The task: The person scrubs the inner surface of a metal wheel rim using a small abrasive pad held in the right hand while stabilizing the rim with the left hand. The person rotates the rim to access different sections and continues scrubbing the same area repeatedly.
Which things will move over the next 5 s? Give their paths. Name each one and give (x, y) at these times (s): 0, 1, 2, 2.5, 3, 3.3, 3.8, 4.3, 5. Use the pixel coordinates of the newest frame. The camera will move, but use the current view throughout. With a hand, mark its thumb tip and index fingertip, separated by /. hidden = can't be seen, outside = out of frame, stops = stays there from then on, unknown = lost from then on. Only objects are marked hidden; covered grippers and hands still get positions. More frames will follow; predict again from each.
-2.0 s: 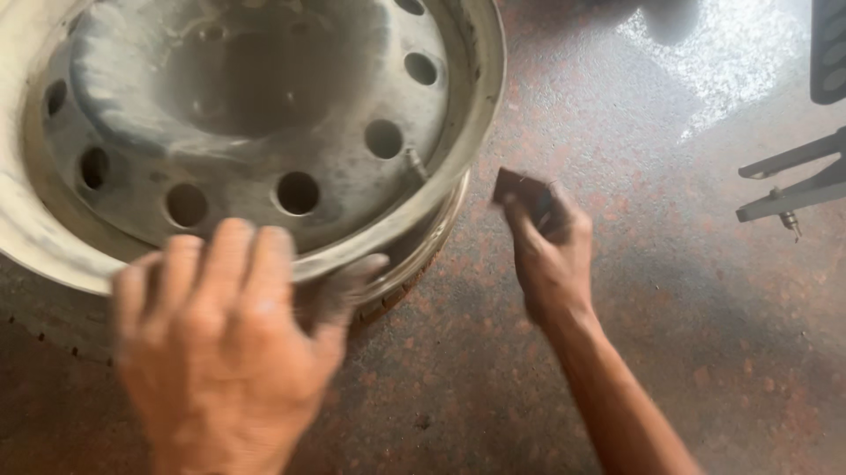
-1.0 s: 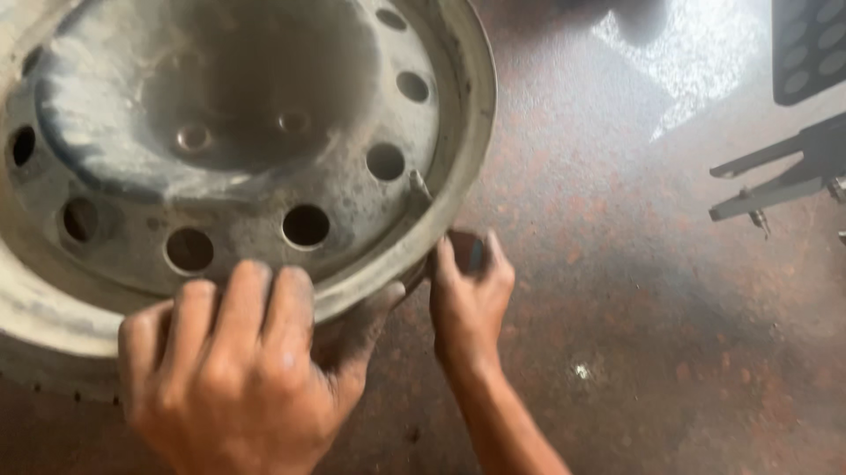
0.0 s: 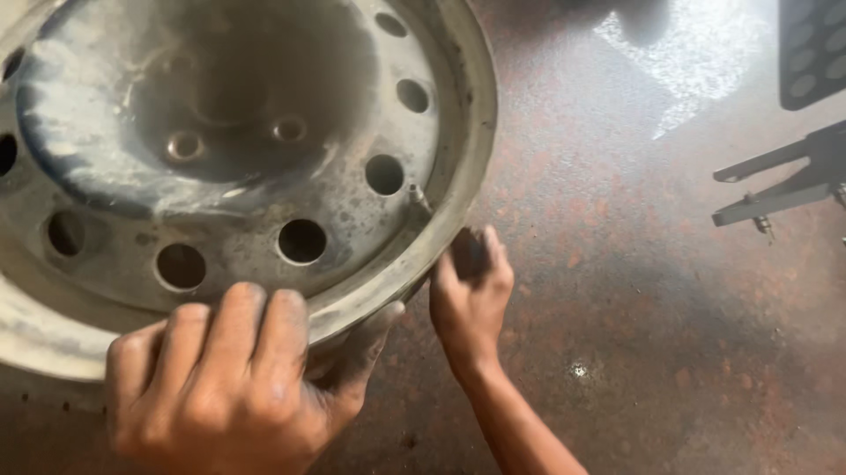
steel wheel rim: (227, 103) (245, 78) (251, 93) (251, 96) (210, 105) (223, 94) (208, 105) (218, 116) (207, 103)
small dark abrasive pad: (467, 251) (492, 210) (505, 183) (504, 208) (513, 171) (471, 227) (473, 204) hidden hidden
left hand: (388, 316)/(264, 308) (381, 317)/(272, 301) (379, 321)/(270, 307) (384, 322)/(270, 304) (389, 337)/(255, 329) (383, 344)/(258, 312) (387, 330)/(261, 326) (385, 333)/(257, 322) (383, 349)/(258, 320)
right hand: (443, 211)/(447, 194) (447, 195)/(452, 189) (453, 177)/(460, 170) (454, 187)/(464, 171) (487, 175)/(481, 165) (467, 243)/(439, 219) (463, 216)/(444, 209) (464, 217)/(449, 213) (460, 234)/(434, 239)

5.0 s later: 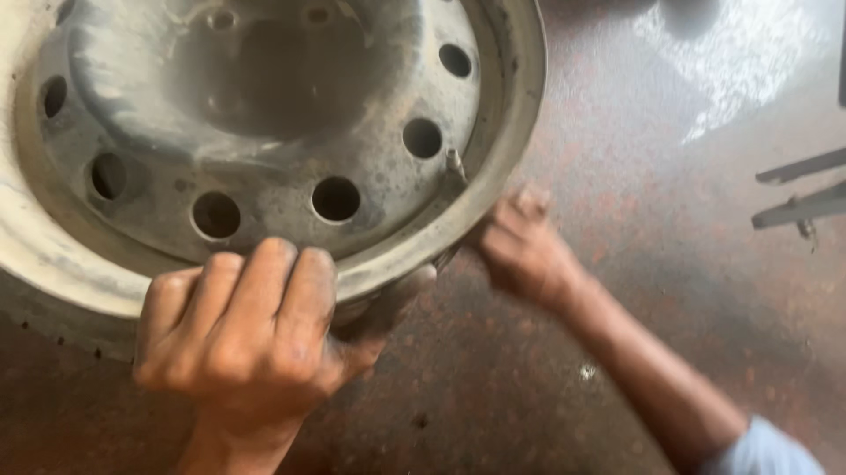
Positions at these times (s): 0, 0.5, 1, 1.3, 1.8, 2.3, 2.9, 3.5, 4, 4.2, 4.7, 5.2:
steel wheel rim: (264, 73) (252, 56) (252, 46) (259, 65) (266, 76) (247, 73) (270, 79) (275, 89) (271, 66) (271, 73) (268, 67) (267, 60)
small dark abrasive pad: hidden (648, 96) outside (565, 170) (503, 227) (479, 247) (512, 197) (507, 231) (529, 152) (519, 180) (523, 167) (519, 186)
left hand: (411, 311)/(294, 282) (283, 312)/(181, 277) (325, 321)/(223, 308) (289, 310)/(255, 269) (308, 317)/(260, 264) (372, 302)/(253, 282) (386, 299)/(257, 280) (353, 315)/(277, 267) (349, 314)/(259, 274) (359, 321)/(281, 261) (347, 320)/(270, 258) (344, 331)/(279, 269)
right hand: (482, 223)/(456, 226) (615, 87)/(612, 68) outside (549, 170)/(543, 151) (492, 229)/(468, 214) (466, 253)/(461, 218) (472, 187)/(488, 183) (459, 188)/(467, 183) (472, 153)/(476, 152) (469, 162)/(479, 157) (468, 152)/(484, 134) (466, 174)/(481, 160)

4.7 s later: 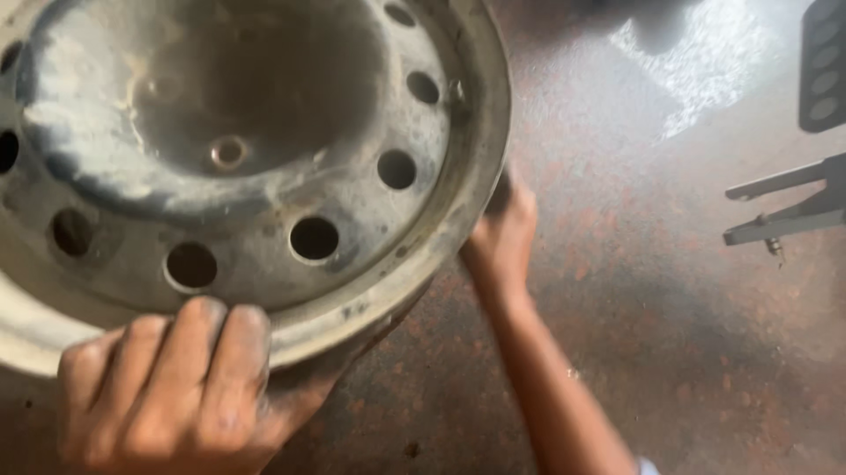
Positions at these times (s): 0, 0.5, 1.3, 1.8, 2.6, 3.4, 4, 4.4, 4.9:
steel wheel rim: (227, 108) (225, 103) (241, 114) (236, 120) (246, 101) (242, 123) (234, 125) (258, 92) (234, 101)
small dark abrasive pad: (500, 195) (496, 215) (510, 160) (477, 266) (488, 230) (485, 236) (468, 274) (502, 220) (499, 189)
left hand: (322, 367)/(234, 310) (318, 380)/(244, 324) (348, 352)/(237, 331) (331, 376)/(247, 319) (219, 373)/(132, 326) (319, 369)/(200, 339) (303, 374)/(184, 347) (255, 370)/(149, 324) (316, 386)/(197, 349)
right hand: (443, 182)/(459, 163) (442, 204)/(457, 188) (455, 166)/(458, 148) (448, 250)/(450, 241) (449, 207)/(460, 221) (452, 216)/(448, 228) (447, 222)/(459, 238) (466, 202)/(465, 199) (453, 197)/(462, 207)

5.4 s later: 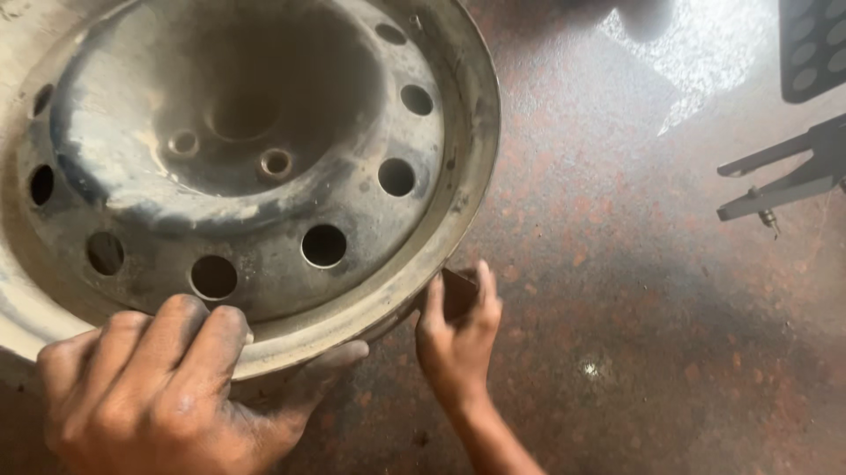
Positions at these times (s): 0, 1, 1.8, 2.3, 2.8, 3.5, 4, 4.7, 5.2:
steel wheel rim: (238, 125) (243, 93) (253, 117) (253, 116) (250, 110) (266, 123) (244, 121) (257, 105) (249, 105)
small dark abrasive pad: (459, 292) (490, 236) (463, 278) (498, 178) (491, 233) (462, 300) (496, 200) (501, 187) (485, 205)
left hand: (338, 346)/(218, 320) (257, 360)/(170, 324) (353, 341)/(250, 333) (352, 350)/(237, 338) (341, 368)/(241, 322) (349, 365)/(257, 318) (336, 372)/(240, 328) (278, 346)/(185, 307) (354, 326)/(238, 321)
right hand: (439, 252)/(443, 251) (455, 217)/(469, 214) (445, 231)/(448, 242) (456, 182)/(463, 191) (453, 214)/(456, 214) (447, 274)/(452, 270) (459, 190)/(461, 167) (458, 184)/(458, 184) (459, 202)/(467, 215)

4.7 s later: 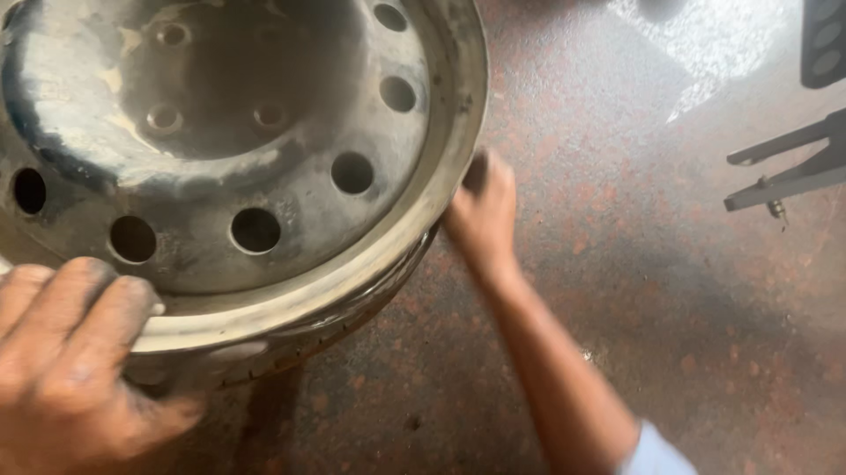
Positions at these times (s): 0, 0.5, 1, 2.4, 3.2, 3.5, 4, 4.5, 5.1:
steel wheel rim: (214, 86) (198, 83) (207, 92) (209, 85) (188, 83) (192, 89) (198, 66) (197, 83) (210, 90)
small dark abrasive pad: (476, 173) (461, 191) (452, 229) (450, 250) (460, 191) (469, 184) (485, 171) (482, 166) (477, 199)
left hand: (242, 331)/(144, 291) (314, 310)/(194, 304) (324, 323)/(197, 312) (295, 319)/(181, 285) (361, 293)/(251, 292) (354, 303)/(239, 292) (343, 296)/(240, 272) (353, 292)/(252, 289) (352, 316)/(240, 292)
right hand: (433, 169)/(434, 170) (434, 188)/(444, 201) (428, 194)/(443, 199) (434, 219)/(436, 221) (418, 181)/(435, 192) (426, 161)/(431, 183) (434, 160)/(462, 161) (434, 159)/(444, 159) (447, 192)/(451, 193)

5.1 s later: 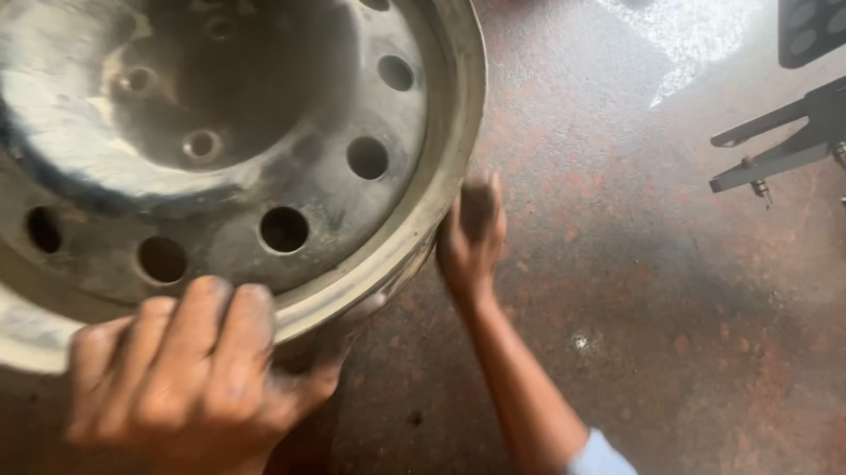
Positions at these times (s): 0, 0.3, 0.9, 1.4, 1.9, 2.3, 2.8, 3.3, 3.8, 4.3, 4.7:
steel wheel rim: (205, 103) (225, 106) (224, 105) (202, 105) (256, 129) (221, 119) (190, 115) (204, 89) (207, 95) (219, 103) (204, 106)
small dark abrasive pad: (476, 205) (483, 200) (481, 174) (477, 221) (472, 270) (462, 250) (457, 231) (474, 190) (447, 264) (468, 159) (433, 265)
left hand: (353, 331)/(238, 308) (333, 346)/(267, 293) (324, 369)/(247, 303) (328, 350)/(236, 299) (301, 344)/(204, 306) (352, 340)/(234, 338) (362, 338)/(238, 336) (256, 359)/(194, 311) (322, 274)/(270, 275) (358, 284)/(288, 302) (385, 270)/(274, 300)
right hand: (446, 199)/(450, 199) (452, 188)/(446, 187) (468, 185)/(446, 170) (439, 151)/(423, 148) (471, 257)/(451, 231) (468, 242)/(448, 222) (435, 231)/(423, 200) (459, 198)/(449, 180) (436, 242)/(427, 209) (448, 174)/(434, 150) (430, 300)/(434, 235)

